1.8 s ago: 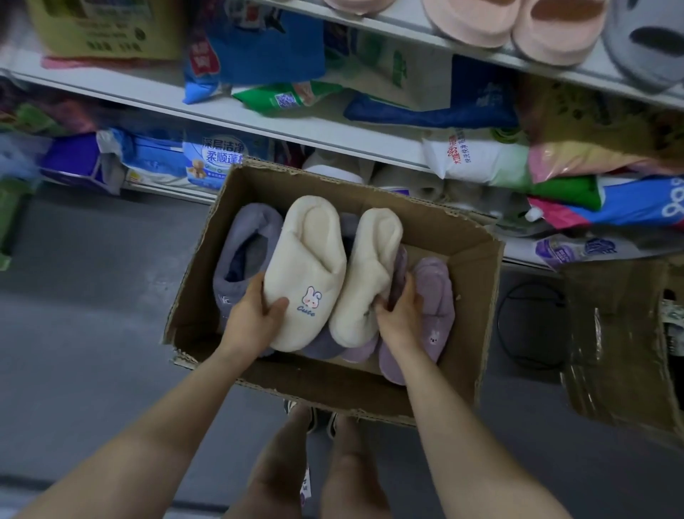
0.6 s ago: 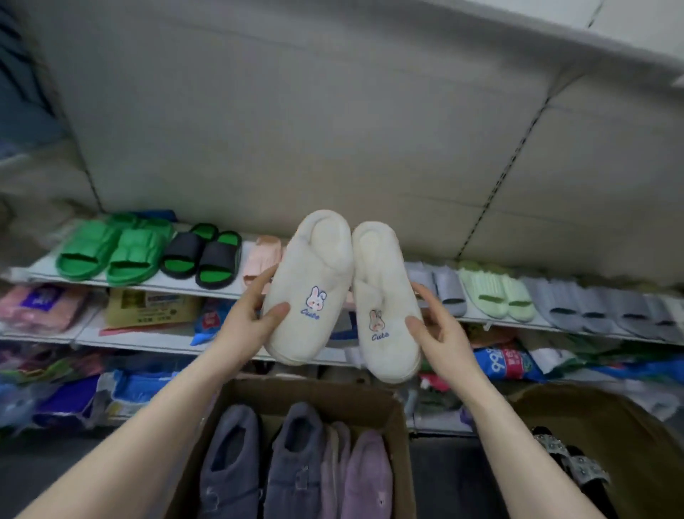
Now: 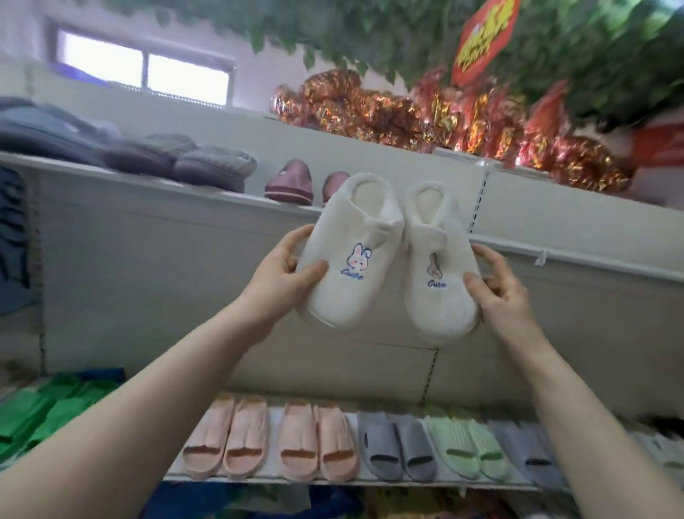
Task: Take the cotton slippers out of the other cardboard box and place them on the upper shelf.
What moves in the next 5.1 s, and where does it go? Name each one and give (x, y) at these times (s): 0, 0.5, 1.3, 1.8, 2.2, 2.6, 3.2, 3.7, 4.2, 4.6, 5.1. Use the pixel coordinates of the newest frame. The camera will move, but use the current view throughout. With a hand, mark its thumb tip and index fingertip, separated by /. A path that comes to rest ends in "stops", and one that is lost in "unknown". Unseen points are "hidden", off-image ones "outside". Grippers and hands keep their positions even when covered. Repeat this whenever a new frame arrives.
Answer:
white bunny slipper: (353, 251) (426, 206) (412, 200) (412, 200) (406, 204) stops
white bunny slipper: (438, 262) (473, 220) (440, 209) (439, 209) (446, 210) stops
left hand: (327, 264)/(319, 228) (412, 197)/(416, 201) (423, 212)/(416, 191) (425, 215)/(416, 196) (416, 250)/(420, 226) (314, 409)/(317, 388) outside outside outside outside outside
right hand: (466, 273)/(469, 246) (494, 217)/(484, 218) (455, 220)/(453, 194) (454, 222)/(453, 196) (460, 243)/(458, 225) (406, 423)/(402, 400) outside outside outside outside outside

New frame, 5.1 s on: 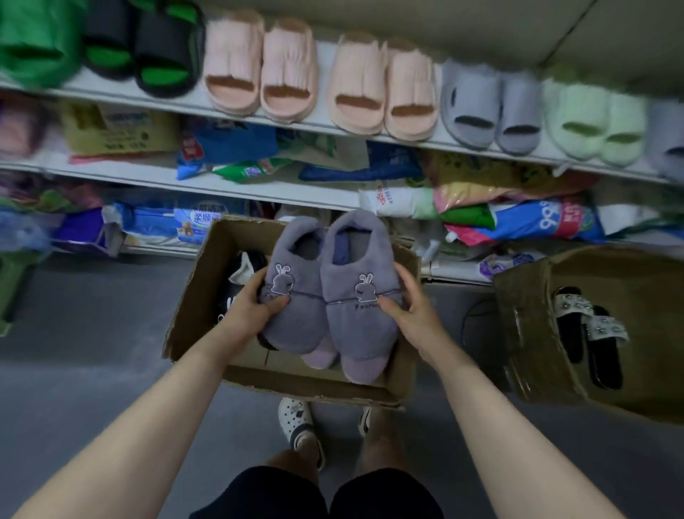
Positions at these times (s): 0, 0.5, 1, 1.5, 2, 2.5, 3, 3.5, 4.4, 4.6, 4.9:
gray-purple plush slipper: (296, 285) (387, 162) hidden hidden hidden hidden hidden hidden hidden hidden hidden
gray-purple plush slipper: (360, 285) (525, 192) hidden hidden hidden hidden hidden hidden hidden hidden hidden
lilac ribbed slipper: (318, 356) (318, 356) (318, 356) (318, 356) (318, 356) (318, 356) (318, 356) (318, 356) (318, 356) (329, 311) (318, 313)
lilac ribbed slipper: (364, 367) (364, 367) (364, 367) (364, 367) (364, 367) (364, 367) (364, 367) (364, 367) (364, 367) (368, 325) (362, 296)
left hand: (289, 297)/(282, 270) (366, 183)/(358, 127) unknown
right hand: (379, 300)/(391, 265) (575, 229)/(616, 168) unknown

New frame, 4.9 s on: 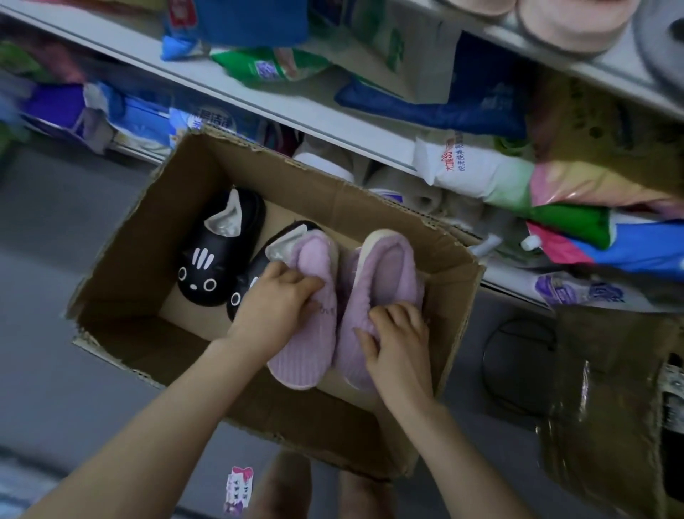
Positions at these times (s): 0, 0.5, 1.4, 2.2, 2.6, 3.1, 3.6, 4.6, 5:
lilac ribbed slipper: (306, 310) (277, 275) (338, 293) hidden hidden hidden hidden hidden hidden
lilac ribbed slipper: (376, 305) (350, 295) (490, 316) hidden hidden hidden hidden hidden hidden
left hand: (313, 306)/(317, 288) (279, 298)/(248, 257) (303, 303)/(296, 208) unknown
right hand: (360, 330)/(369, 321) (354, 308)/(391, 290) (533, 351)/(541, 296) unknown

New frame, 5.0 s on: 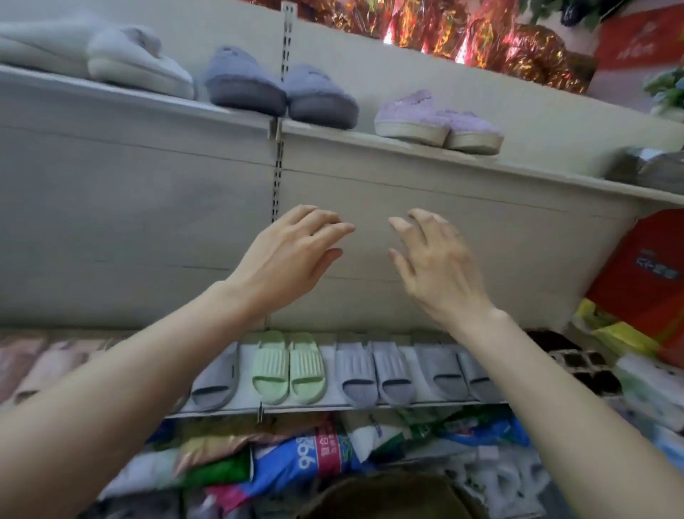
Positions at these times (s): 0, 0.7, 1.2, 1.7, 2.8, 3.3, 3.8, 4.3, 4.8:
lilac ribbed slipper: outside outside outside outside outside outside outside (297, 466) (454, 284)
lilac ribbed slipper: outside outside outside outside outside outside outside (396, 450) (549, 291)
left hand: (335, 248)/(343, 226) outside outside outside outside outside outside (275, 471)/(264, 411) (417, 284)/(417, 234)
right hand: (396, 251)/(400, 224) outside outside outside outside outside outside (432, 467)/(431, 421) (580, 312)/(592, 279)

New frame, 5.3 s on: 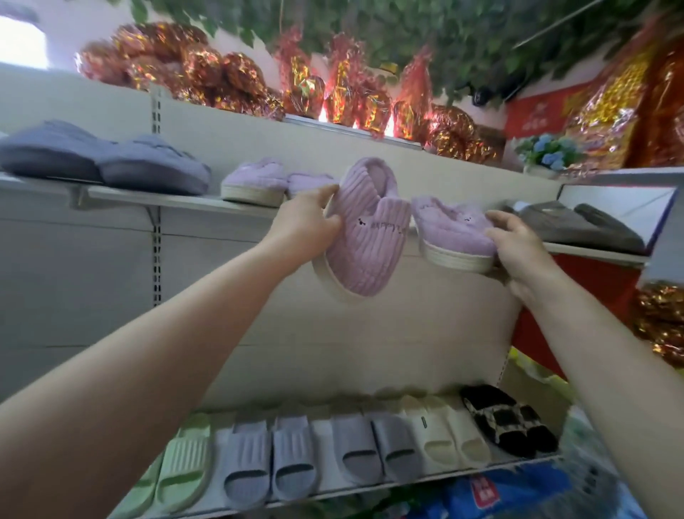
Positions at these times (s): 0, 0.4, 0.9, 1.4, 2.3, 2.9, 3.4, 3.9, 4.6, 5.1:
lilac ribbed slipper: (364, 228) (411, 207) (417, 201) (392, 199) (381, 203) stops
lilac ribbed slipper: (454, 233) (480, 207) (451, 208) (423, 205) stops
left hand: (335, 218)/(340, 184) (386, 201)/(392, 206) (435, 218)/(426, 195) (407, 214)/(400, 197) (291, 375)/(288, 350) outside outside outside outside outside
right hand: (481, 229)/(478, 211) (492, 209)/(490, 203) (450, 216)/(457, 202) (420, 214)/(424, 203) (345, 361)/(345, 331) outside outside outside outside outside

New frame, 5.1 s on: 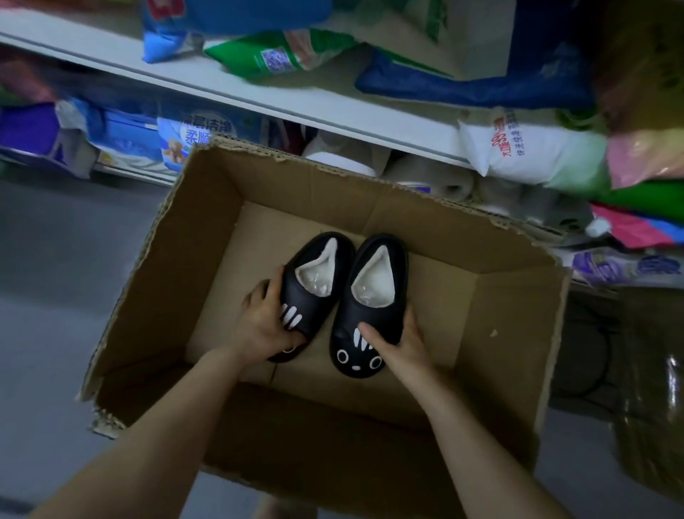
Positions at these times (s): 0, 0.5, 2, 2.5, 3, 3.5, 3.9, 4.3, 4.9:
black cat-face slipper: (308, 294) (320, 314) hidden hidden hidden hidden hidden hidden hidden
black cat-face slipper: (370, 305) (392, 321) hidden hidden hidden hidden hidden hidden hidden
left hand: (304, 342)/(279, 265) (333, 341)/(306, 278) unknown
right hand: (359, 325)/(403, 295) (382, 338)/(428, 297) unknown

